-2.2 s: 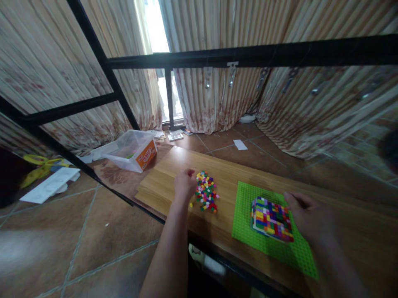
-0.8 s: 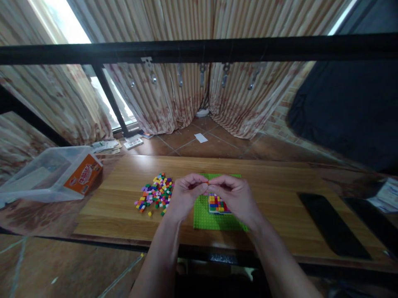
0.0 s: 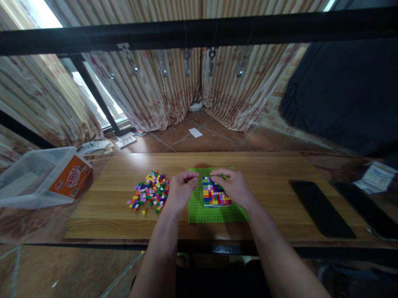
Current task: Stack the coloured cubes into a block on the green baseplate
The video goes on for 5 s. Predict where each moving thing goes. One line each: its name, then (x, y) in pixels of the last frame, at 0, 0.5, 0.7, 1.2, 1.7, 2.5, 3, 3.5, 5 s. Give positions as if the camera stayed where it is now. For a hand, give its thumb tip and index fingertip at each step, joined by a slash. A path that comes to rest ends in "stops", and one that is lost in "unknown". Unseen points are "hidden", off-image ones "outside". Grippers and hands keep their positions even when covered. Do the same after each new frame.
small lilac cube: hidden hidden hidden hidden (211, 178) (186, 176) (205, 180) (205, 179) hidden
left hand: (200, 179)/(200, 178) (200, 182)/(203, 181) (201, 183)/(204, 181) (200, 181)/(203, 180) (213, 180)/(211, 173) (189, 168)/(188, 171) (201, 180)/(207, 178) (202, 181)/(209, 178) (163, 178)/(167, 175)
right hand: (212, 177)/(210, 176) (208, 179)/(209, 177) (208, 179)/(209, 178) (211, 178)/(210, 175) (212, 177)/(207, 174) (219, 179)/(215, 181) (213, 182)/(212, 184) (212, 181)/(213, 184) (218, 171)/(219, 178)

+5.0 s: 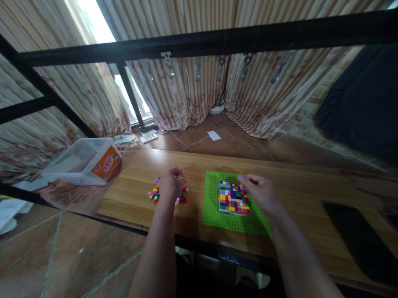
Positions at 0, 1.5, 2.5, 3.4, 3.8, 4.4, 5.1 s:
small purple cube: hidden hidden hidden hidden hidden (204, 172) (222, 181)
left hand: (181, 175)/(185, 173) (231, 177)/(230, 182) (222, 181)/(227, 183) (193, 173)/(196, 172) (179, 174)/(181, 173) (205, 171)/(204, 173) (225, 175)/(224, 181)
right hand: (238, 176)/(238, 184) (229, 180)/(225, 179) (232, 180)/(227, 183) (233, 178)/(229, 183) (232, 180)/(228, 183) (236, 175)/(233, 174) (237, 181)/(235, 180)

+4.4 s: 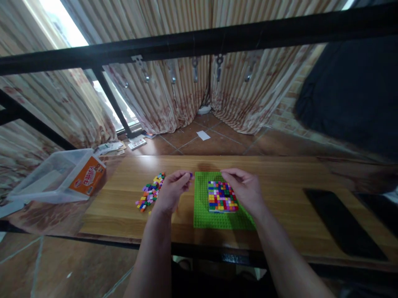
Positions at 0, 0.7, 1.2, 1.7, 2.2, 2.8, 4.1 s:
small purple cube: (191, 175) (209, 182) (214, 184) (214, 184) (211, 183) (211, 183) hidden
left hand: (191, 174)/(191, 176) (211, 176)/(211, 182) (212, 182)/(215, 182) (212, 182)/(216, 184) (210, 181)/(216, 186) (210, 181)/(216, 186) (184, 174)/(187, 175)
right hand: (222, 175)/(219, 174) (223, 181)/(222, 180) (223, 186)/(219, 185) (221, 185)/(219, 185) (221, 182)/(221, 183) (220, 183)/(221, 185) (225, 177)/(224, 183)

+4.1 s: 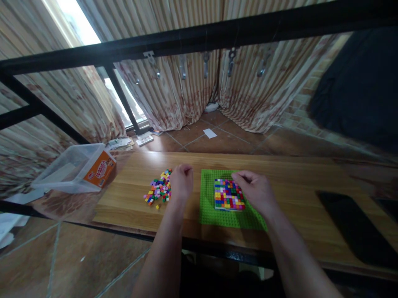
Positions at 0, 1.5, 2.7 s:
left hand: (191, 170)/(194, 171) (218, 177)/(220, 177) (203, 165)/(204, 168)
right hand: (233, 175)/(231, 180) (229, 177)/(226, 180) (245, 165)/(241, 168)

